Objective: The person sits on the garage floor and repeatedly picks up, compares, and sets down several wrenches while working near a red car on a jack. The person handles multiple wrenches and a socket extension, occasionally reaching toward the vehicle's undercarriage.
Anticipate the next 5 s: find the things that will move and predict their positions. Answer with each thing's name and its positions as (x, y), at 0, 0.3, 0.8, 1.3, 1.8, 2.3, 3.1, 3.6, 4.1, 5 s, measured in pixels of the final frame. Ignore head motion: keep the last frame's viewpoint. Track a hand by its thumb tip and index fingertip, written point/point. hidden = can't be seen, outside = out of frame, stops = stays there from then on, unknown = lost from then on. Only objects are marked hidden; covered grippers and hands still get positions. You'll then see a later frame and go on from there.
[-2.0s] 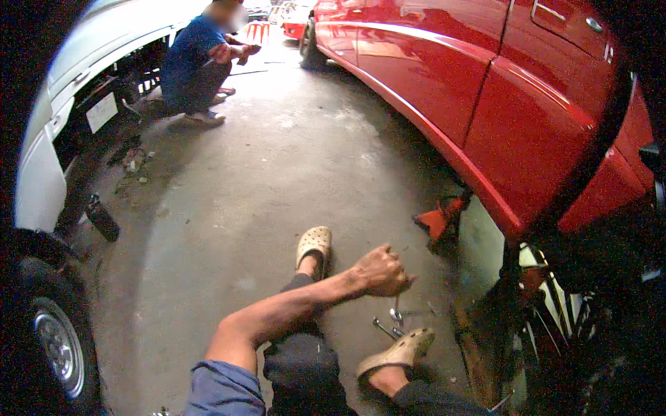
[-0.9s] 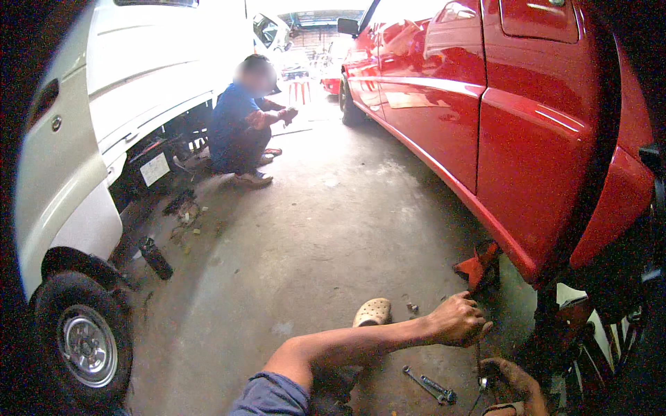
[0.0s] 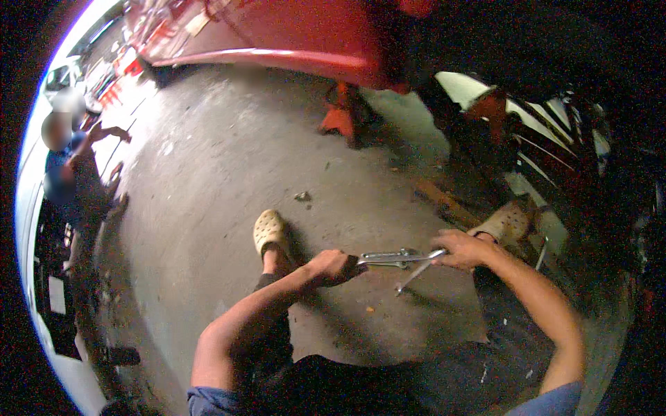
offset ring wrench: (390, 259) (392, 255) (392, 280) (381, 264) (392, 240) (401, 221) (391, 218) (399, 210) (398, 217) (402, 226)
large silver combination wrench: (427, 265) (429, 258) (441, 277) (452, 269) (441, 256) (434, 244) (472, 249) (482, 250) (479, 255) (483, 263)
left hand: (363, 267)/(350, 265) (362, 262)/(348, 261) (370, 296)/(355, 295) (385, 273)/(363, 266) (365, 239)/(351, 233) (365, 215)/(366, 213) (355, 232)/(344, 230) (359, 221)/(348, 219) (362, 227)/(351, 225) (368, 237)/(363, 235)
right hand: (432, 264)/(429, 246) (439, 262)/(438, 248) (470, 277)/(456, 274) (461, 278)/(472, 258) (442, 261)/(450, 245) (440, 229)/(445, 220) (444, 219)/(452, 227) (448, 226)/(457, 225) (450, 235)/(457, 239) (451, 243)/(461, 246)

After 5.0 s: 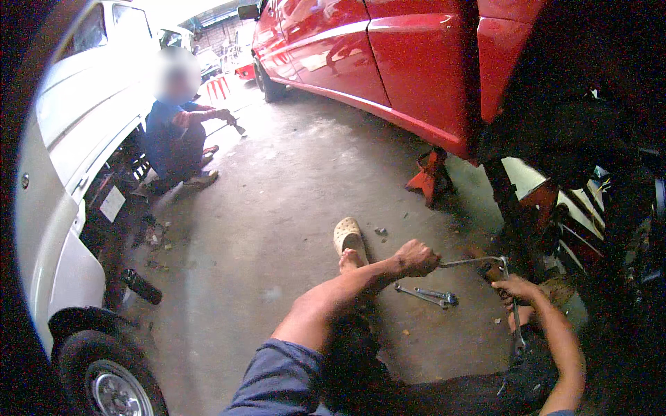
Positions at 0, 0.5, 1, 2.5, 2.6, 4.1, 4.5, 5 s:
offset ring wrench: (461, 262) (457, 264) (462, 285) hidden hidden hidden (425, 290) (425, 303)
large silver combination wrench: (513, 306) (507, 306) (494, 312) (483, 328) (483, 327) (503, 305) (505, 302) (511, 309)
left hand: (435, 264)/(431, 262) (430, 263)/(425, 263) (455, 292)/(450, 291) unknown
right hand: (492, 284)/(499, 291) (488, 288)/(495, 291) (475, 304)/(484, 304) (458, 316)/(462, 319) (457, 317)/(463, 320) (489, 317)/(493, 313) (494, 312)/(499, 310) (503, 314)/(509, 312)

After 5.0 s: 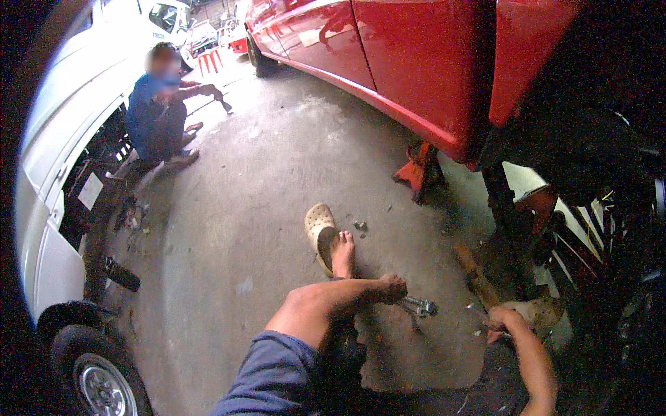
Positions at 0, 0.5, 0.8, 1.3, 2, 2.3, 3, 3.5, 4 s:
offset ring wrench: (404, 307) (396, 308) (391, 309) (398, 293) (404, 289) (398, 279) (401, 278) (401, 278) (392, 242)
large silver combination wrench: (493, 321) (484, 330) (485, 331) (493, 329) (477, 313) (469, 304) (468, 299) (473, 293) (474, 267)
left hand: (395, 297)/(393, 295) (382, 297)/(381, 296) (382, 295)/(380, 293) (389, 287)/(385, 283) (393, 283)/(388, 282) (376, 266)/(375, 262) (385, 275)/(375, 272) (380, 270)/(374, 269) (377, 260)/(373, 252)
right hand: (485, 326)/(491, 324) (486, 328)/(487, 327) (504, 332)/(502, 326) (493, 324)/(497, 319) (478, 312)/(481, 312) (474, 307)/(480, 308) (468, 302)/(476, 299) (471, 298)/(479, 303) (470, 267)/(468, 276)

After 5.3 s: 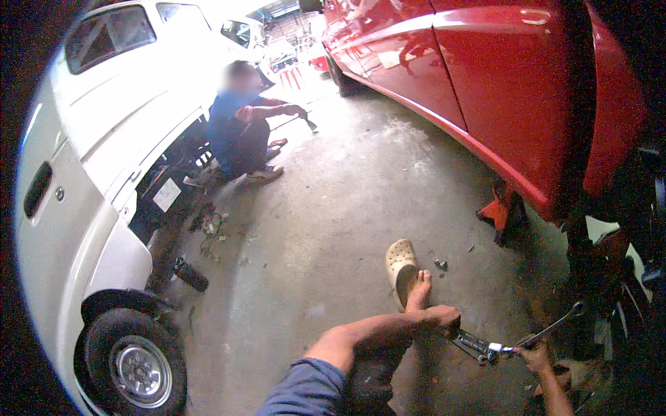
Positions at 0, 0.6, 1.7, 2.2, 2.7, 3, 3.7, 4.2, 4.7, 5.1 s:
offset ring wrench: (465, 335) (490, 347) (494, 297) (464, 314) (460, 335) (474, 340) (504, 337) (475, 337) (468, 355) (473, 351)
large silver combination wrench: (538, 336) (524, 349) (552, 363) (559, 370) (554, 362) (554, 363) (576, 357) (568, 365) (557, 366) (567, 363)
left hand: (453, 331)/(453, 324) (480, 338)/(479, 333) (470, 305)/(456, 301) (449, 272)/(455, 276) (432, 277)/(436, 274) (455, 279)/(455, 288) (482, 341)/(480, 332) (446, 325)/(448, 317) (451, 340)/(456, 335) (453, 342)/(455, 336)
right hand: (516, 352)/(522, 346) (515, 372)/(523, 362) (535, 366)/(537, 364) (543, 368)/(538, 370) (559, 355)/(551, 355) (555, 356)/(546, 358) (577, 350)/(569, 346) (577, 357)/(563, 357) (568, 357)/(553, 364) (579, 348)/(563, 358)

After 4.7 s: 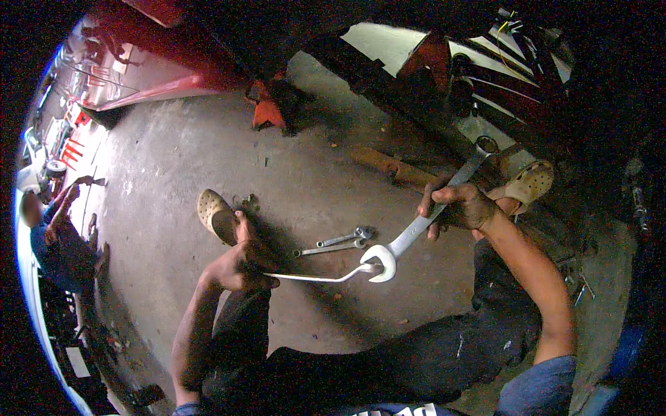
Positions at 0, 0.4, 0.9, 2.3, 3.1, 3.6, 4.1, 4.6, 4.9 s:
offset ring wrench: (310, 279) (315, 269) (315, 214) (321, 234) (321, 226) (322, 224) (333, 264) (373, 322) (374, 309)
large silver combination wrench: (434, 211) (445, 198) (449, 184) (462, 173) (479, 175) (477, 172) (477, 210) (475, 267) (457, 246)
left hand: (273, 283)/(277, 273) (280, 282)/(282, 271) (283, 242)/(289, 230) (280, 249)/(286, 238) (283, 251)/(285, 234) (288, 252)/(290, 233) (288, 277)/(298, 258) (331, 316)/(346, 299) (327, 303)/(344, 289)
right hand: (438, 193)/(426, 212) (448, 172)/(434, 196) (431, 183)/(427, 194) (484, 143)/(459, 171) (514, 147)/(475, 167) (514, 145)/(480, 160) (520, 157)/(491, 188) (482, 213)/(474, 245) (458, 212)/(447, 245)

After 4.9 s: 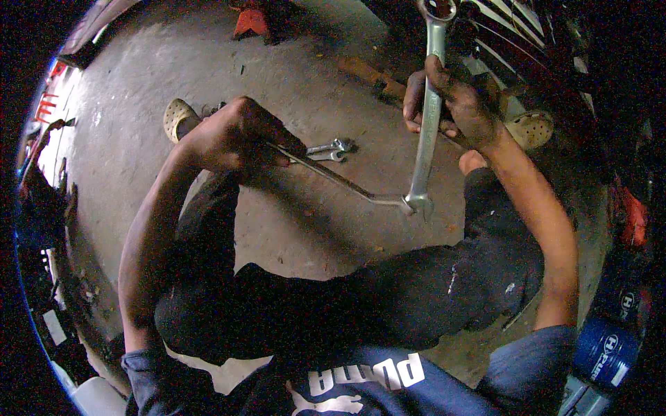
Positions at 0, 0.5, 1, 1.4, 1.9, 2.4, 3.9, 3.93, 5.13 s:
offset ring wrench: (331, 175) (280, 140) (247, 96) (272, 65) (285, 41) (300, 48) (302, 39) (305, 40) (288, 54)
large silver combination wrench: (431, 106) (426, 92) (452, 56) (452, 43) (448, 33) (439, 33) (448, 25) stops
left hand: (275, 162)/(296, 146) (230, 137)/(239, 126) (206, 123)/(216, 112) (235, 99)/(235, 93) (261, 76)/(259, 65) (269, 83)/(269, 69) (263, 72)/(263, 59) (265, 72)/(266, 59) (230, 99)/(241, 69)
right hand: (432, 62)/(420, 109) (426, 71)/(408, 91) (468, 43)/(439, 45) (471, 30)/(434, 30) (456, 37)/(442, 27) (455, 32)/(433, 23) (471, 31)/(443, 25) (472, 32)/(443, 26) (482, 24)/(438, 22)

